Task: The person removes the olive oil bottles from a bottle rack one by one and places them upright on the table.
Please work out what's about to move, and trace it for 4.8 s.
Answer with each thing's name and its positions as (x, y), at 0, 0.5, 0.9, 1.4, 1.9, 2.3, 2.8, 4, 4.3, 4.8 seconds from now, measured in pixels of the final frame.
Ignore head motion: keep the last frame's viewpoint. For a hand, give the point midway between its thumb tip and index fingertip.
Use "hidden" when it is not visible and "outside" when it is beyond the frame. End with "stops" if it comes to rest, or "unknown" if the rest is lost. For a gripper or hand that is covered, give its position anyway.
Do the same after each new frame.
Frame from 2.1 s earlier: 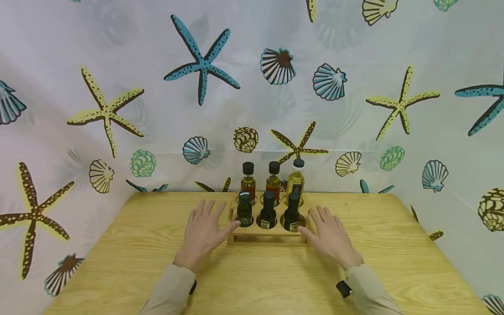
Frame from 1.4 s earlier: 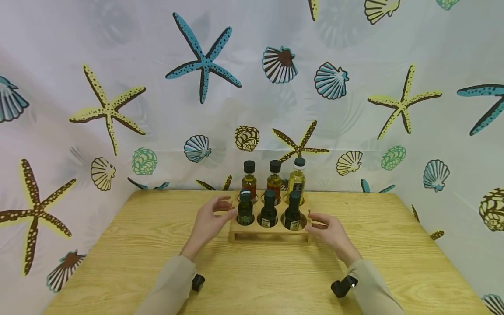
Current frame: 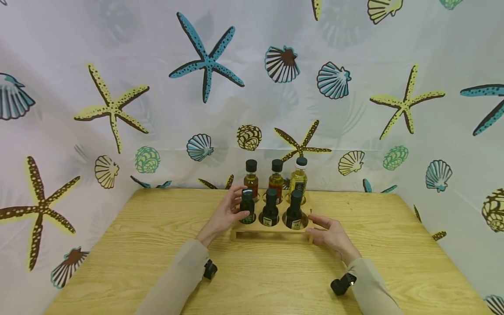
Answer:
green olive oil bottle with green label: (247, 207) (247, 207) (246, 206) (246, 202) (244, 199) (238, 197) (229, 196) (215, 195) (214, 193) (214, 190)
left hand: (236, 194) (236, 195) (236, 193) (234, 186) (231, 182) (225, 180) (217, 181) (205, 182) stops

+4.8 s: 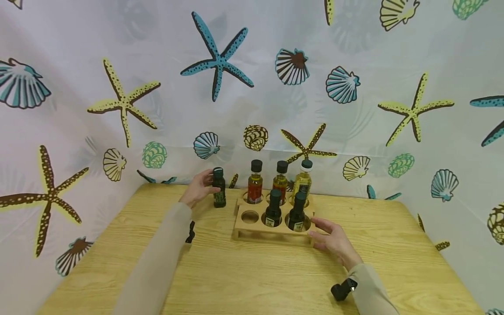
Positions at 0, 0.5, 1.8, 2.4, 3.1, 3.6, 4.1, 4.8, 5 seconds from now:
left hand: (211, 177) (208, 176) (207, 172) (210, 173) (223, 185) (233, 190) (240, 193) (250, 197) (253, 198)

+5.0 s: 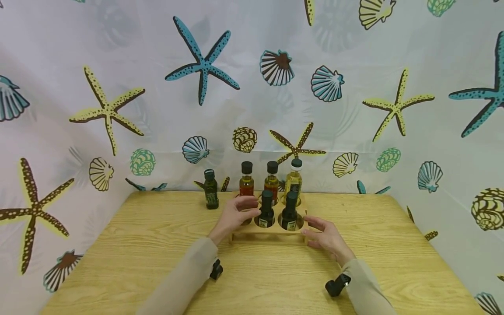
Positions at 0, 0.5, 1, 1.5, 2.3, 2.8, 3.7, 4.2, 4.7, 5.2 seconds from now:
dark olive oil bottle with white label: (266, 210) (266, 210) (266, 210) (266, 209) (266, 206) (262, 200) (238, 196) (225, 196) (216, 198) (207, 199)
left hand: (245, 200) (251, 201) (254, 204) (254, 206) (253, 201) (249, 194) (227, 189) (214, 190) (206, 191) (199, 192)

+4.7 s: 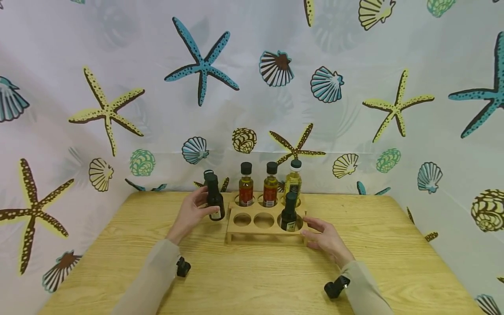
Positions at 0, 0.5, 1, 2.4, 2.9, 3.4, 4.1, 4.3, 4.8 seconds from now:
dark olive oil bottle with white label: (215, 199) (206, 200) (200, 200) (191, 194) stops
left hand: (206, 192) (198, 193) (193, 193) (184, 187) (183, 185) (183, 185) (180, 183) (179, 182) (187, 185)

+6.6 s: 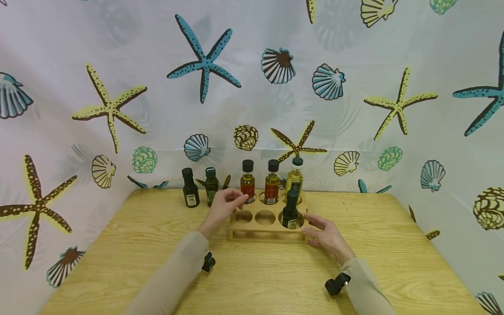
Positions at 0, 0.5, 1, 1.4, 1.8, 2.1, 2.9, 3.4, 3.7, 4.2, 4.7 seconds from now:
left hand: (233, 193) (243, 196) (251, 198) (257, 199) (265, 200) (267, 200) (275, 203) (275, 206) (275, 205) (275, 205) (273, 201)

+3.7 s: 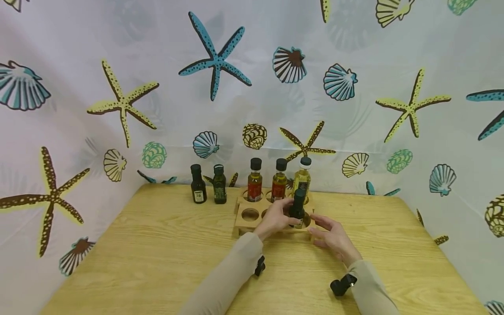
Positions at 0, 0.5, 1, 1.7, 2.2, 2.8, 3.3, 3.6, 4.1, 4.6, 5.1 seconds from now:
dark olive oil bottle with white label: (298, 209) (297, 209) (297, 206) (290, 199) (278, 198) (260, 196) (249, 195) (239, 193) (224, 194) (209, 196) (199, 197)
left hand: (282, 204) (282, 204) (279, 200) (273, 191) (261, 190) (245, 188) (235, 186) (226, 185) (213, 187) (199, 188) (191, 189)

